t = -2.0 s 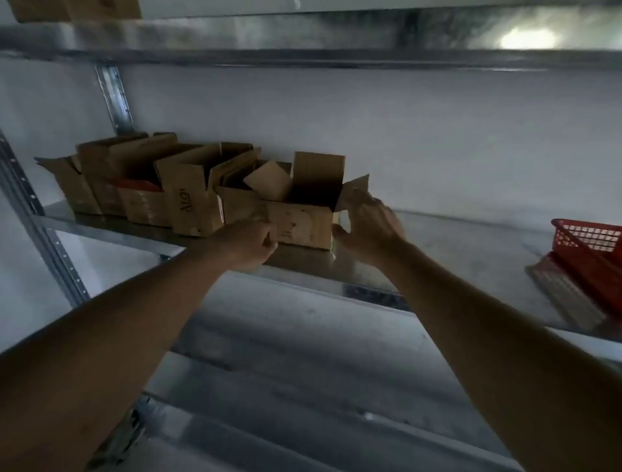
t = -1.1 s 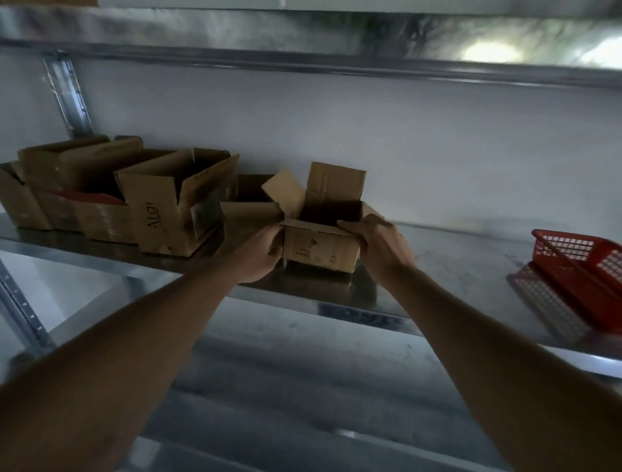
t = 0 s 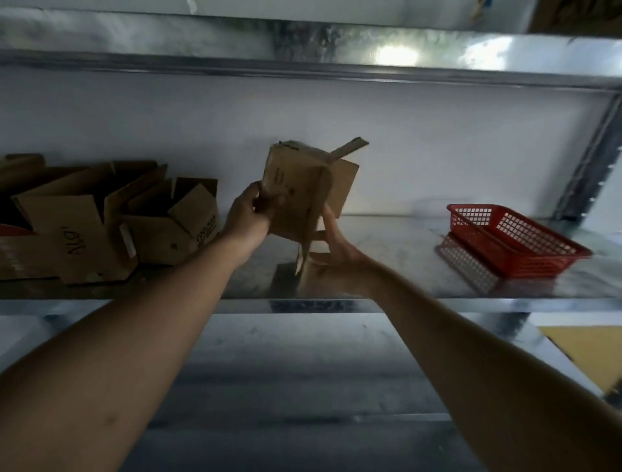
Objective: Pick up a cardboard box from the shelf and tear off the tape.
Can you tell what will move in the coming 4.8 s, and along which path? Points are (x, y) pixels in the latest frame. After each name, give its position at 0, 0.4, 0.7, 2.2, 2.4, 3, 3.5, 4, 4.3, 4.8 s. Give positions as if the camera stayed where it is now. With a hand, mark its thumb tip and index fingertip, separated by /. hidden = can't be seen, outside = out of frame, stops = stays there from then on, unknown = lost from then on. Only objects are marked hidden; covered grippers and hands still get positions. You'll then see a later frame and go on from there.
small cardboard box with green print: (303, 195) (347, 220) (378, 233) (409, 242) (414, 242) (418, 253) (398, 253) (397, 251) (394, 251) (391, 250)
left hand: (282, 191)/(279, 186) (334, 226)/(329, 198) (374, 244)/(377, 214) (427, 244)/(423, 223) (434, 244)/(427, 222) (436, 232)/(427, 238) (418, 225)/(425, 222) (425, 224)/(421, 217) stops
right hand: (306, 271)/(305, 210) (387, 254)/(387, 250) (418, 276)/(427, 268) (452, 224)/(448, 222) (456, 223)/(461, 219) (447, 231)/(444, 228) (435, 228)/(435, 228) (440, 227)/(440, 227) (431, 223)/(432, 227) (429, 227)/(429, 228)

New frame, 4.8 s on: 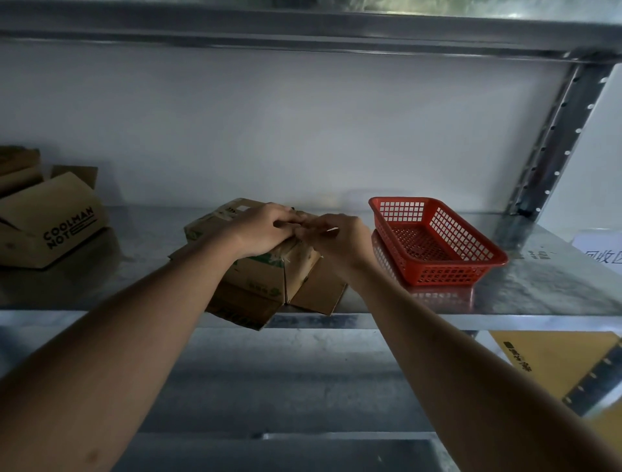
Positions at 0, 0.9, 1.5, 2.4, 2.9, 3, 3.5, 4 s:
small cardboard box with green print: (262, 253) (258, 251) (248, 252) (250, 252) (247, 257) (247, 259) (256, 248) (285, 237)
crumpled scrap of clear tape: hidden hidden hidden hidden (296, 247) (304, 246) (316, 242) (350, 219)
left hand: (300, 222)/(305, 214) (302, 218)/(308, 217) (283, 223)/(298, 216) (282, 225)/(296, 218) (288, 227)/(302, 221) (288, 227)/(303, 223) (285, 220)/(305, 216) (315, 215)/(332, 210)
right hand: (302, 226)/(305, 227) (295, 228)/(293, 232) (297, 230)/(295, 237) (296, 232)/(290, 235) (291, 259)/(291, 242) (300, 254)/(297, 243) (321, 244)/(321, 251) (349, 213)/(360, 217)

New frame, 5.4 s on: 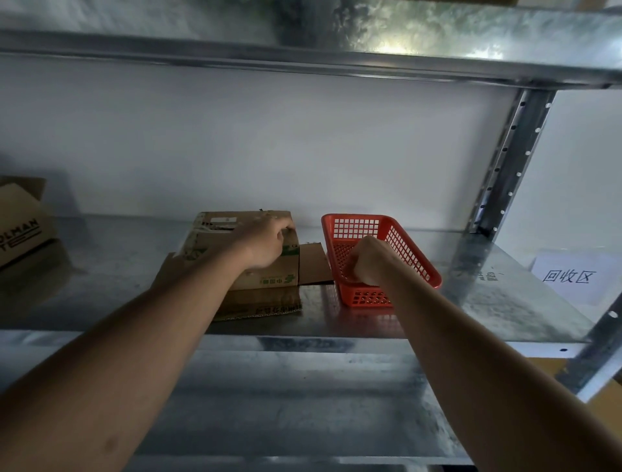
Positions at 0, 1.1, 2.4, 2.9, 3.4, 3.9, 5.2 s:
small cardboard box with green print: (246, 255) (244, 254) (248, 253) (249, 256) (237, 255) (195, 267) (207, 265)
left hand: (276, 229)/(294, 224) (279, 229)/(295, 225) (282, 227)/(297, 224) (284, 229)/(298, 226) (239, 232)/(252, 233) (200, 243)/(205, 243) (233, 239)/(244, 247)
right hand: (356, 269)/(356, 263) (352, 269)/(353, 264) (364, 265)/(361, 263) (313, 226)/(313, 225) (283, 240)/(276, 231) (228, 235)/(241, 218) (227, 236)/(225, 225)

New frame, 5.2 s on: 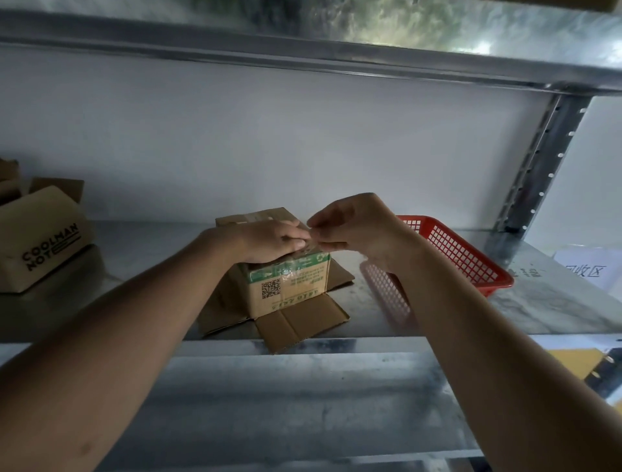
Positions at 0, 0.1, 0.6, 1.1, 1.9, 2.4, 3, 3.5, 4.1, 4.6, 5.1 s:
small cardboard box with green print: (277, 268) (278, 267) (277, 266) (276, 265) (274, 265) (265, 267) stops
left hand: (304, 241)/(312, 249) (305, 241)/(309, 253) (309, 241)/(321, 236) (310, 241)/(318, 250) (310, 237)/(319, 240) (312, 238)/(313, 236) (312, 240)/(311, 233) (314, 239)/(314, 233) (314, 241)/(310, 231) stops
right hand: (315, 239)/(314, 228) (313, 236)/(313, 227) (313, 243)/(312, 236) (313, 237)/(312, 225) (305, 247)/(308, 246) (319, 229)/(319, 233) (314, 245)/(316, 238) (318, 246)/(316, 244) (320, 248)/(318, 248) (315, 258)/(315, 259) (309, 245)/(317, 246)

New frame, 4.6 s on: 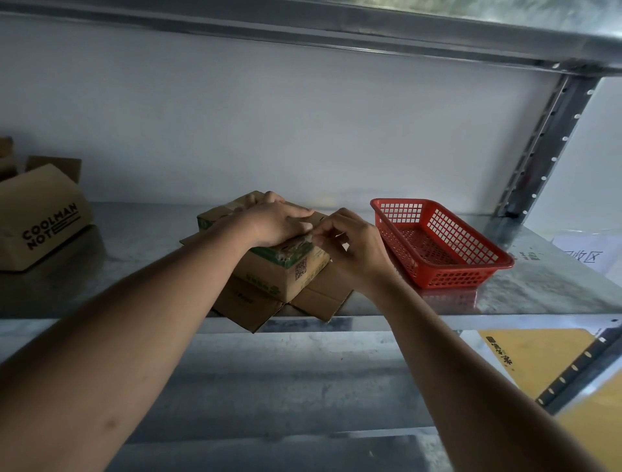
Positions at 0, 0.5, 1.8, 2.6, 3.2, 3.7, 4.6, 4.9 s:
left hand: (311, 221)/(311, 210) (314, 222)/(310, 212) (291, 231)/(302, 227) (297, 225)/(298, 217) (295, 225)/(295, 211) (301, 219)/(302, 217) (310, 224)/(306, 213) (315, 223)/(296, 210)
right hand: (318, 238)/(318, 239) (312, 225)/(320, 226) (320, 233)/(309, 238) (312, 229)/(315, 213) (296, 226)/(295, 227) (305, 224)/(313, 225) (309, 242)/(317, 228) (325, 230)/(327, 227)

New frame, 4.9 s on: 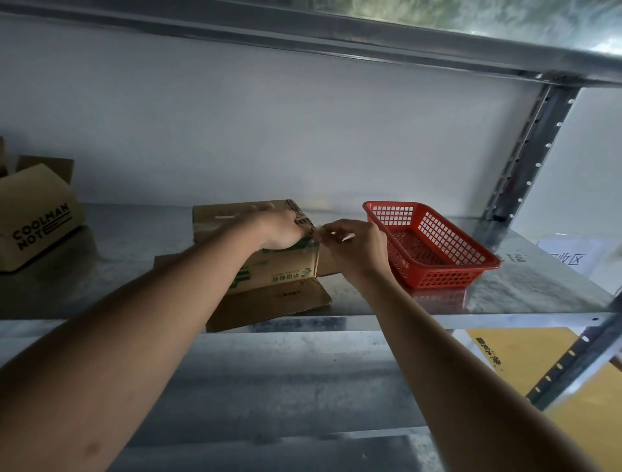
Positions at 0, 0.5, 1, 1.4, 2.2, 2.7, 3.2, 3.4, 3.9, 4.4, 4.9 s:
small cardboard box with green print: (256, 249) (252, 246) (253, 244) (254, 243) (252, 242) (253, 242) (253, 241) (252, 240) (254, 240) (290, 246) (317, 248)
small strip of clear tape: hidden hidden hidden hidden hidden (315, 230) (310, 235) (311, 240) (326, 233) (372, 222) (404, 243)
left hand: (309, 225)/(290, 211) (312, 225)/(310, 215) (307, 223)/(309, 211) (305, 223)/(308, 209) (305, 223)/(309, 210) (306, 223)/(309, 210) (307, 224)/(308, 212) (305, 224)/(307, 211) (306, 220)/(308, 209) (343, 227)/(345, 213) (367, 229)/(369, 215)
right hand: (318, 231)/(321, 228) (311, 240)/(313, 229) (326, 243)/(318, 252) (323, 238)/(331, 226) (318, 240)/(315, 238) (318, 237)/(319, 231) (309, 242)/(310, 238) (315, 249)/(312, 245) (335, 231)/(328, 222) (371, 217)/(375, 213) (403, 236)/(413, 236)

